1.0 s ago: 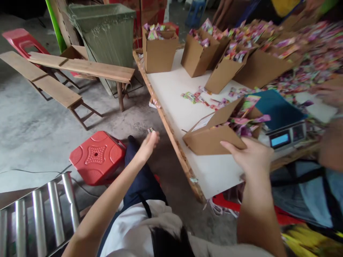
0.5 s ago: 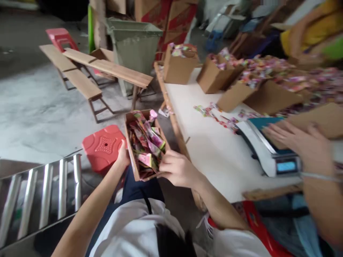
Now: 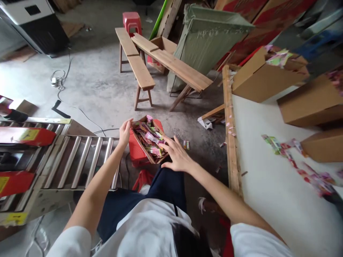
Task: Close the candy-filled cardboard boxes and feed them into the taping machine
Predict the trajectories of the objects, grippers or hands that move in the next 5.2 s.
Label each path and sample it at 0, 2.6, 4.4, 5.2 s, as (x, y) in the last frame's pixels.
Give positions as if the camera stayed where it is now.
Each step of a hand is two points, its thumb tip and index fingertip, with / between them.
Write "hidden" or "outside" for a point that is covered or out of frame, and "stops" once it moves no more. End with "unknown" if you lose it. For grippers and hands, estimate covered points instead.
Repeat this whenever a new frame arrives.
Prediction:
candy-filled brown cardboard box: (150, 141) (1, 163) hidden hidden
left hand: (130, 122)/(134, 121) (111, 182)/(119, 182) unknown
right hand: (158, 164)/(155, 145) (36, 185)/(31, 177) (150, 157)/(150, 148) (140, 140)/(140, 130)

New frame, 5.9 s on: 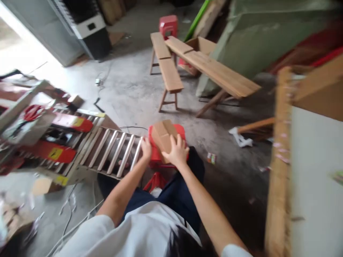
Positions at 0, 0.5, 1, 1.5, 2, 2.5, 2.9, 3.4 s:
candy-filled brown cardboard box: (165, 137) (150, 143) (59, 140) (53, 137) hidden hidden hidden hidden
candy-filled brown cardboard box: outside outside outside outside outside outside outside (170, 144)
left hand: (148, 136)/(151, 135) (142, 152)/(149, 148) (125, 175)/(133, 177) (131, 171)/(135, 170) (181, 171)/(177, 166) (258, 200)/(244, 193) (251, 173)/(281, 197) (156, 138)/(157, 138)
right hand: (164, 151)/(171, 136) (162, 150)/(167, 129) (79, 150)/(70, 136) (152, 151)/(149, 150) (337, 199)/(342, 194) outside outside (179, 158)/(178, 159)

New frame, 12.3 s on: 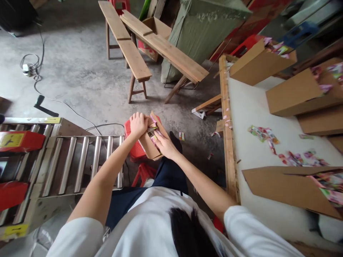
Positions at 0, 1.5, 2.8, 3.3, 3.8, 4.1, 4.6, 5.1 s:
candy-filled brown cardboard box: (152, 136) (154, 134) (153, 135) (153, 135) (153, 137) (149, 135) (162, 135) (71, 172)
left hand: (147, 118)/(144, 117) (140, 124)/(146, 122) (161, 129)/(159, 132) (160, 134)/(159, 126) (158, 131)/(158, 125) (141, 123)/(141, 120) (149, 145)/(156, 142) (122, 192)/(126, 194)
right hand: (153, 136)/(151, 129) (149, 133)/(146, 133) (161, 125)/(158, 126) (161, 126)/(158, 127) (157, 127)/(157, 126) (142, 146)/(154, 129) (171, 140)/(171, 125) (90, 181)/(68, 163)

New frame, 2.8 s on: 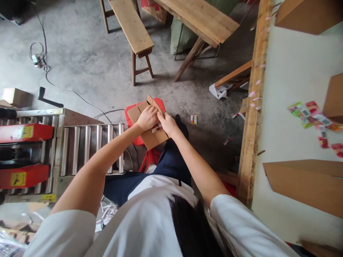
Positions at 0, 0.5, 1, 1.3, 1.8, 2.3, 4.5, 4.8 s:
candy-filled brown cardboard box: (151, 124) (150, 123) (150, 125) (145, 124) (162, 122) (72, 162) hidden hidden
candy-filled brown cardboard box: hidden (302, 205) (302, 205) (302, 205) hidden hidden (145, 128) (140, 133)
left hand: (160, 116)/(158, 119) (158, 121)/(157, 112) (156, 118)/(156, 111) (134, 111)/(135, 107) (148, 133)/(157, 130) (121, 178)/(127, 179) (129, 126)/(135, 127) (115, 116)/(118, 110)
right hand: (158, 112)/(156, 113) (158, 112)/(155, 114) (152, 115)/(155, 112) (138, 136)/(150, 117) (170, 128)/(172, 109) (91, 169)/(68, 154) (163, 150)/(164, 152) (147, 154)/(146, 136)

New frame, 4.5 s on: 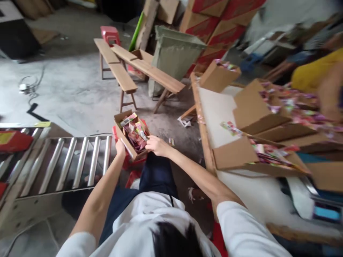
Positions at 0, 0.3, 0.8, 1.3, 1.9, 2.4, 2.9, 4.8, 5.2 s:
candy-filled brown cardboard box: (132, 133) (128, 137) (134, 139) (131, 138) (134, 137) (37, 164) outside hidden hidden
candy-filled brown cardboard box: (257, 157) (257, 157) (257, 157) (257, 157) (257, 157) (257, 157) (257, 157) (136, 138) (137, 137)
left hand: (118, 133)/(123, 136) (109, 122)/(111, 120) (122, 122)/(123, 129) (122, 124)/(123, 125) (128, 150)/(134, 150) (97, 182)/(108, 185) (97, 179)/(103, 179) unknown
right hand: (147, 149)/(148, 152) (133, 154)/(133, 138) (126, 140)/(124, 134) (135, 130)/(129, 128) (142, 146)/(145, 130) (70, 174)/(45, 159) (60, 178)/(54, 175) (152, 150)/(150, 152) (129, 139)/(132, 126)

